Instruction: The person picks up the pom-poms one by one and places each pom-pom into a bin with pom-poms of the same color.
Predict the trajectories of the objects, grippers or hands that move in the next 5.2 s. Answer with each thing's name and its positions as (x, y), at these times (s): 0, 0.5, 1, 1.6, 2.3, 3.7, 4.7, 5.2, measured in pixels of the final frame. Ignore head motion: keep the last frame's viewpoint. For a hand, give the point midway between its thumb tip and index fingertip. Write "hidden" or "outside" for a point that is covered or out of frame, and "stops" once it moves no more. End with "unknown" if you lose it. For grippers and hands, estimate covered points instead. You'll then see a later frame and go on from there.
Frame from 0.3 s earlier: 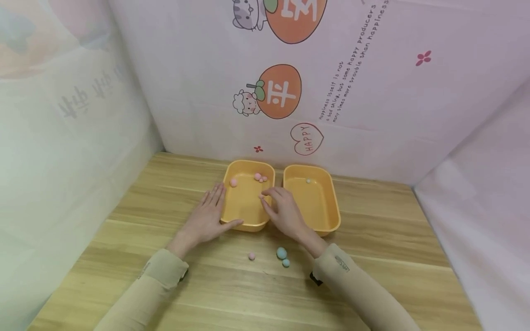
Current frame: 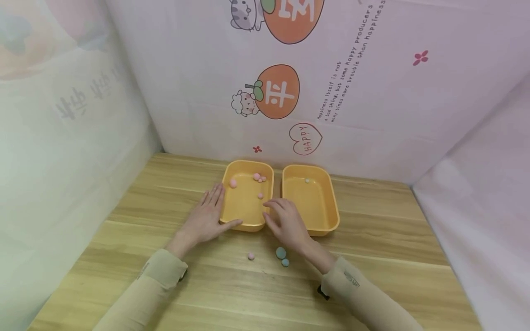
small pink pom-pom: (251, 257) (251, 257) (251, 257) (251, 257) (250, 256) (257, 247) (266, 222) (265, 204)
right hand: (269, 211) (268, 231) (259, 252) (253, 259) (253, 260) (261, 249) (269, 223) (268, 204)

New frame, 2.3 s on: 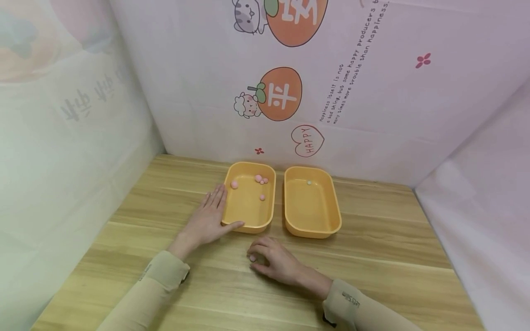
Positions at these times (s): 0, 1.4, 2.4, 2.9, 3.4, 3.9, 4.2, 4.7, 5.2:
small pink pom-pom: (253, 257) (259, 249) (268, 223) (268, 206) (267, 197) (263, 189) (261, 188) (263, 182) (269, 184)
right hand: (255, 261) (263, 251) (271, 224) (270, 205) (270, 198) (265, 190) (264, 186) (266, 181) (299, 195)

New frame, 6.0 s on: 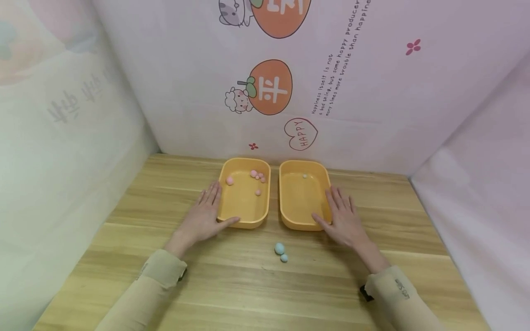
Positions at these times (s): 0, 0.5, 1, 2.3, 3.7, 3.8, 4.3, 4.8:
left hand: (234, 201) (233, 201) (238, 200) (279, 229) (288, 250) (288, 250) (288, 252) (293, 250)

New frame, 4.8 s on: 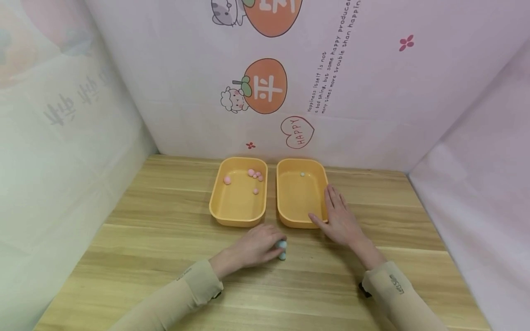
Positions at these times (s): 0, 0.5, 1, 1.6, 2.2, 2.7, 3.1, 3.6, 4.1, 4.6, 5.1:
large light blue pom-pom: (282, 245) (285, 228) (287, 215) (290, 204) (294, 190) (298, 183) (300, 182) (295, 186) (289, 192) stops
left hand: (290, 247) (294, 230) (294, 217) (299, 205) (303, 190) (308, 184) (310, 181) (309, 179) (308, 191) (299, 213) (289, 237)

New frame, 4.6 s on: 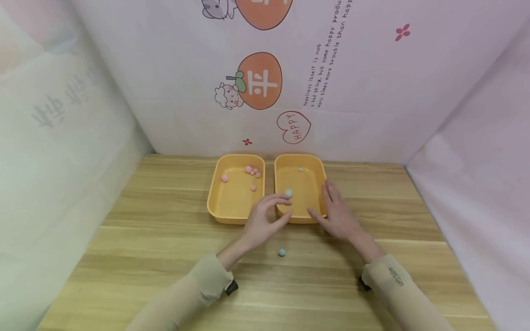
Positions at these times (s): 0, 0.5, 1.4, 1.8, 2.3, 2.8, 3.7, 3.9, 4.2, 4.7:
small light blue pom-pom: (282, 252) (282, 252) (282, 252) (283, 253) (283, 253) (288, 241) (295, 210) (296, 202) (295, 193) (298, 186)
left hand: (297, 210) (288, 234) (295, 253) (293, 254) (292, 253) (296, 242) (304, 210) (305, 204) (305, 195) (307, 187)

